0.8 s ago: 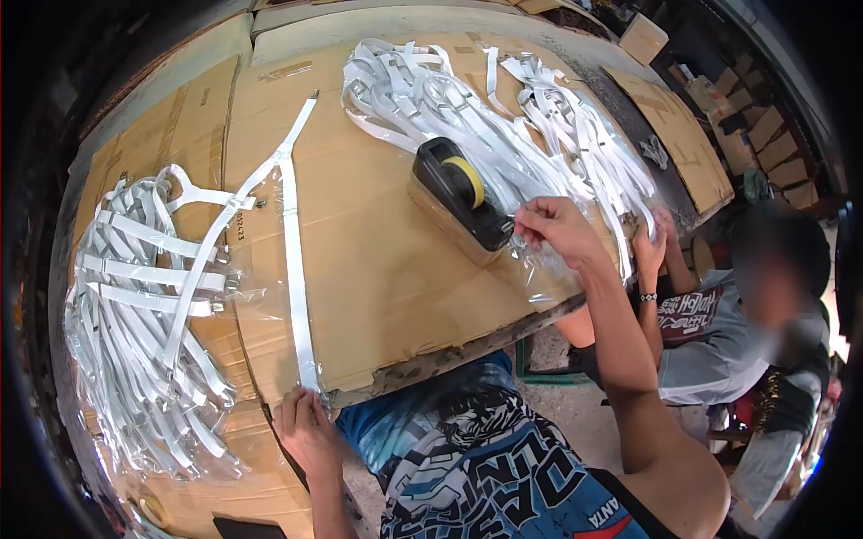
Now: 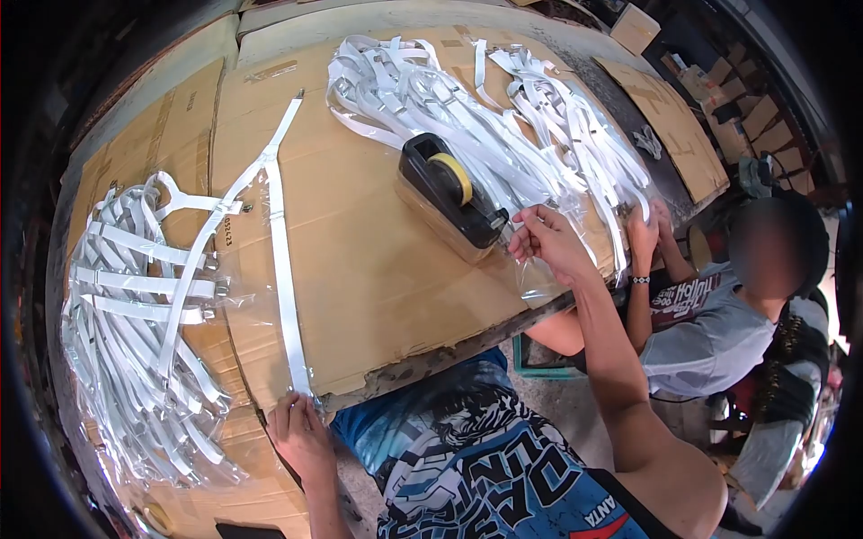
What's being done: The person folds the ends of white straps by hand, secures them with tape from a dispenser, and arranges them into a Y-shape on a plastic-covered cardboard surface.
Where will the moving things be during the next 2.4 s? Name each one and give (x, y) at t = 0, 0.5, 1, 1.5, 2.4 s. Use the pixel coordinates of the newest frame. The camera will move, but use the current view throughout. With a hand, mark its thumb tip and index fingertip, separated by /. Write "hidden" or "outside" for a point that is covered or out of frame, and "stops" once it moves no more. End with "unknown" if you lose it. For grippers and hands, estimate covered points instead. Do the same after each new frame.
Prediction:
piece of clear tape: (515, 226) (506, 231) (367, 343) (278, 390) (303, 386)
right hand: (522, 215)/(514, 222) (506, 231)/(508, 231) (382, 355)/(361, 338) (287, 383)/(275, 387) (303, 379)/(271, 343)

